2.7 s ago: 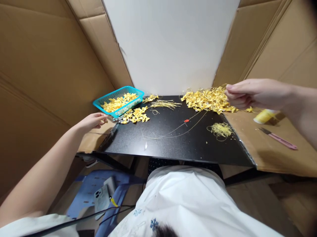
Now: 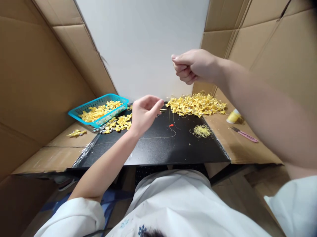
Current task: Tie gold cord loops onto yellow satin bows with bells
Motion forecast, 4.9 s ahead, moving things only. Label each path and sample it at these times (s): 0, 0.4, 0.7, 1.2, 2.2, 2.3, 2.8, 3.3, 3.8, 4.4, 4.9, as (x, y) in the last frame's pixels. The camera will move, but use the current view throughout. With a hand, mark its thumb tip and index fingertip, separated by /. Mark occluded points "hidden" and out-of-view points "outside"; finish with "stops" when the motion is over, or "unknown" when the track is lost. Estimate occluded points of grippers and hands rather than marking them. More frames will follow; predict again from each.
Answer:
long gold cord: (173, 130) (175, 132) (175, 132) (174, 134) (174, 132) (175, 133) (180, 122) (178, 122) (165, 112) (164, 114) (167, 116)
left hand: (163, 100)/(161, 104) (173, 117)/(173, 113) (171, 115)/(167, 107) (166, 122)/(167, 117) (163, 126)/(164, 120) (164, 123)/(163, 120) (177, 126)/(179, 125) (175, 130)/(176, 127) (159, 120)/(160, 118) (155, 125)/(154, 123) (149, 121)/(149, 121)
right hand: (172, 60)/(189, 66) (166, 61)/(185, 68) (165, 65)/(182, 71) (178, 66)/(191, 71) (196, 81)/(207, 84) (196, 79)/(207, 83) (194, 72)/(206, 76) (197, 71)/(209, 75) (203, 71)/(217, 75) (214, 61)/(226, 67) (204, 69)/(217, 73)

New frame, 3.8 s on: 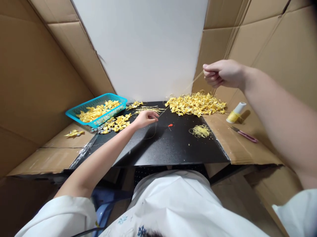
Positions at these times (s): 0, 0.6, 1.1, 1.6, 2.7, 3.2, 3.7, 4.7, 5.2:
long gold cord: (163, 112) (162, 114) (166, 116) (167, 123) (154, 124) (155, 125) (160, 133) (173, 128) (169, 132)
left hand: (158, 120)/(158, 118) (154, 125)/(152, 123) (147, 120)/(148, 121) (163, 128)/(164, 127) (103, 136)/(94, 144) unknown
right hand: (202, 69)/(216, 74) (213, 59)/(226, 65) (203, 67)/(216, 71) (195, 74)/(206, 79) (203, 89)/(216, 89) (216, 86)/(228, 89) (222, 75)/(236, 81) (202, 81)/(208, 85) (199, 91)/(205, 94)

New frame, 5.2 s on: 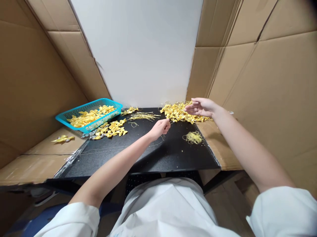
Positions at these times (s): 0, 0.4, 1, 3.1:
long gold cord: (163, 138) (174, 132) (161, 140) (170, 92)
left hand: (172, 119)/(165, 127) (173, 123)/(165, 131) (170, 122)/(163, 129) (87, 132)/(72, 142)
right hand: (192, 100)/(197, 103) (192, 101)/(198, 105) (165, 133)/(166, 132) unknown

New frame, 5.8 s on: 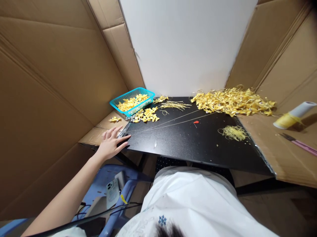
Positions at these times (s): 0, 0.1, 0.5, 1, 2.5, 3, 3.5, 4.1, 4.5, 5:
long gold cord: (188, 118) (188, 121) hidden hidden (183, 138) stops
red needle threader: (196, 122) (196, 122) (196, 122) (196, 122) hidden (195, 122) (194, 120) (190, 120) stops
left hand: (127, 142)/(130, 137) (126, 142)/(129, 137) (120, 136)/(121, 131) (202, 50)/(210, 62) (183, 119)/(187, 127) (188, 115)/(185, 120) (189, 117)/(187, 122) stops

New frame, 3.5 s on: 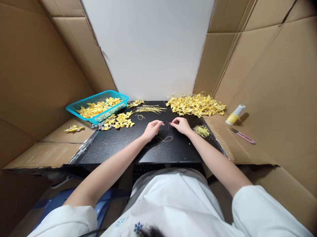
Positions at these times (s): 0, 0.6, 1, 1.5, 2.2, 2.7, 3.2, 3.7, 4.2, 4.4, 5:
left hand: (164, 121)/(163, 126) (163, 123)/(163, 127) (164, 123)/(163, 127) (164, 122)/(164, 126) (162, 119)/(163, 125) (162, 121)/(164, 124) (162, 124)/(163, 120) (162, 127)/(165, 120) (161, 126)/(162, 119) (161, 126)/(163, 120) (163, 128)/(166, 120)

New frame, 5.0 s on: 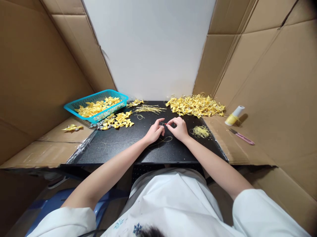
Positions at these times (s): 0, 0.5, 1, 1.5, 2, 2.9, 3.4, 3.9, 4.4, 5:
left hand: (163, 128)/(165, 120) (163, 128)/(165, 120) (163, 127)/(166, 122) (163, 124)/(164, 126) (163, 124)/(164, 126) (152, 115)/(153, 116) (149, 117)/(148, 113) (165, 125)/(165, 126) (159, 122)/(160, 126) (158, 122)/(158, 127)

